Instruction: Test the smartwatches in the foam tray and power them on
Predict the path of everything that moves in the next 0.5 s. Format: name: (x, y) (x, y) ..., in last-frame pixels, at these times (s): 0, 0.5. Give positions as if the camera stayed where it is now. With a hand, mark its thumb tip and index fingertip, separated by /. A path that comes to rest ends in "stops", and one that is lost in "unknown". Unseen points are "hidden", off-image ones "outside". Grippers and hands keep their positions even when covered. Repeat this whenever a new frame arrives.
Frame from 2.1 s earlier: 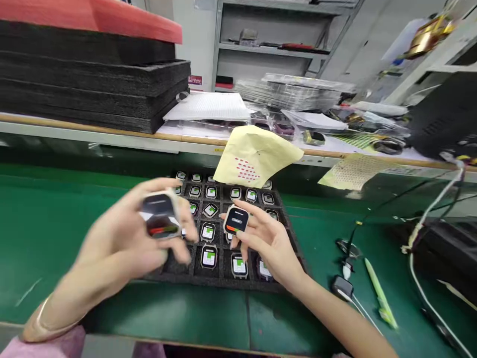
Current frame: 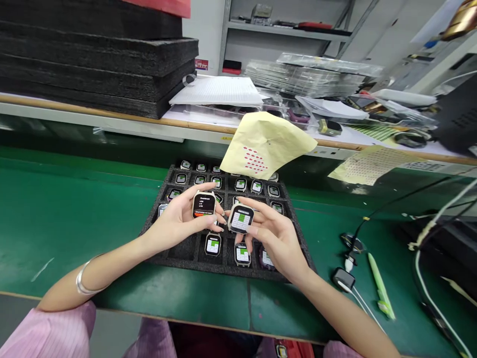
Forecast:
left hand: (217, 216)/(219, 184) (215, 203)/(219, 187)

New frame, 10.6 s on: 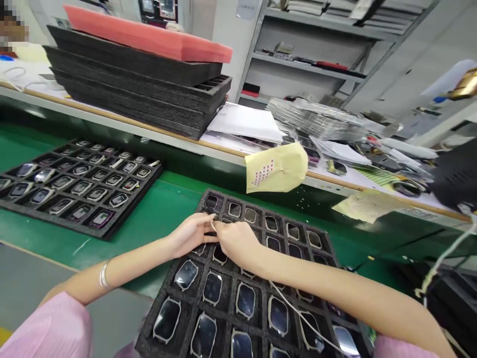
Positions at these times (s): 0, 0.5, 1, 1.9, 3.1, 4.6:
black charger with white cable: (214, 226) (217, 216) (223, 219) (212, 216) (218, 227) (219, 237)
purple smartwatch: (211, 202) (215, 198) (227, 202) (234, 225) (244, 232) (223, 236)
left hand: (220, 213)/(216, 222) (223, 217)/(219, 221) (228, 232)/(228, 226) (229, 221)/(225, 224) (232, 243)/(227, 233) (233, 238)/(230, 242)
right hand: (220, 231)/(217, 230) (214, 199)/(211, 194) (222, 208)/(221, 197) (236, 226)/(230, 218) (254, 230)/(243, 235) (228, 245)/(222, 228)

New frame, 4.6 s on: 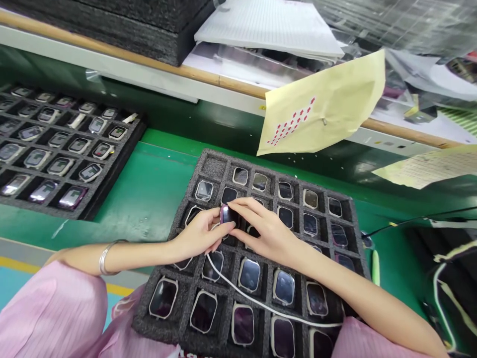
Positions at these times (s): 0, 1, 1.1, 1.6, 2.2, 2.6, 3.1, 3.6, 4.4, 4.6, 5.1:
black charger with white cable: (221, 218) hidden hidden hidden hidden hidden (223, 206) (229, 209) (225, 217) hidden hidden
purple smartwatch: (227, 215) (232, 219) (232, 219) (231, 222) (231, 222) (230, 222) (233, 197) (215, 167) stops
silver smartwatch: (240, 176) (240, 176) (240, 176) (240, 176) (240, 176) (240, 176) (240, 176) (238, 188) (233, 214) (229, 215) (230, 220)
left hand: (239, 222)/(235, 222) (243, 225)/(238, 223) (243, 224)/(237, 224) (242, 226)/(239, 225) (238, 228)/(236, 228) (238, 227)/(236, 226) (237, 210)/(232, 219) (242, 224)/(233, 218) (245, 233)/(242, 218) (242, 221)/(238, 219) (240, 226)/(240, 224)
right hand: (233, 228)/(225, 207) (232, 231)/(227, 209) (232, 233)/(228, 209) (232, 238)/(229, 209) (229, 232)/(228, 211) (231, 229)/(227, 211) (231, 203)/(231, 194) (222, 173)/(222, 158) (235, 228)/(229, 207) (230, 225)/(226, 206) (228, 231)/(227, 211)

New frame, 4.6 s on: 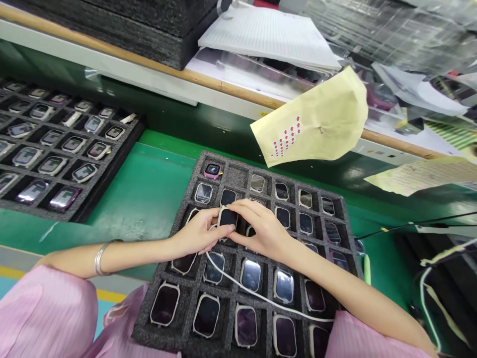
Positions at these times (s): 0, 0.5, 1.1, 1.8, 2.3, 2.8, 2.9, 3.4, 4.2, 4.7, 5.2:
black charger with white cable: hidden hidden hidden (229, 217) (245, 222) (242, 228) hidden hidden hidden (248, 230) (275, 228)
silver smartwatch: (227, 219) (227, 225) (231, 228) (243, 175) (238, 178) stops
silver smartwatch: (257, 183) (257, 183) (257, 183) (257, 184) (258, 184) (252, 226) (250, 227) (247, 231) (246, 232) (262, 187) (262, 189)
silver smartwatch: (282, 191) (282, 191) (282, 191) (282, 191) (282, 191) (282, 191) (282, 191) (282, 191) (282, 191) (291, 197) (304, 204)
left hand: (240, 225)/(236, 223) (238, 231)/(238, 228) (240, 235)/(240, 234) (244, 241)/(235, 229) (258, 244)/(251, 235) (263, 248)/(255, 233) (263, 241)/(255, 231) (261, 238)/(255, 232) (256, 240)/(254, 233) (262, 253)/(255, 237) (297, 254)/(285, 240)
right hand: (227, 229)/(224, 210) (226, 235)/(225, 215) (238, 245)/(228, 219) (237, 186)/(240, 172) (254, 191)/(255, 178) (250, 240)/(248, 219) (248, 237)/(247, 218) (243, 242)/(246, 221) (246, 245)/(248, 222) (271, 195)/(267, 181) (295, 212)/(298, 201)

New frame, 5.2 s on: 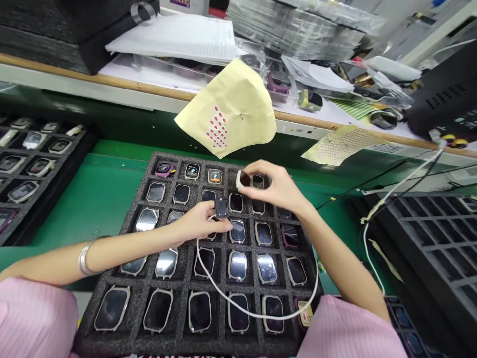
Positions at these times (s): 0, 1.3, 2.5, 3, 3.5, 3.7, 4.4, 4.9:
black charger with white cable: (221, 207) hidden (218, 216) (228, 214) (233, 216) hidden hidden hidden
silver smartwatch: (243, 181) (223, 218) (230, 212) (241, 179) stops
silver smartwatch: (259, 182) (259, 182) (259, 182) (259, 182) (243, 213) (239, 215) (239, 222) (238, 223)
left hand: (236, 226)/(232, 217) (230, 227)/(228, 226) (234, 227)/(230, 220) (241, 232)/(238, 222) (250, 238)/(244, 222) (251, 225)/(242, 221) (250, 229)/(242, 228) (247, 229)/(244, 225)
right hand: (236, 190)/(239, 180) (221, 233)/(220, 209) (228, 216)/(229, 199) (255, 187)/(253, 177) (245, 219)/(246, 202) (238, 224)/(236, 209) (237, 234)/(236, 210) (237, 233)/(237, 209)

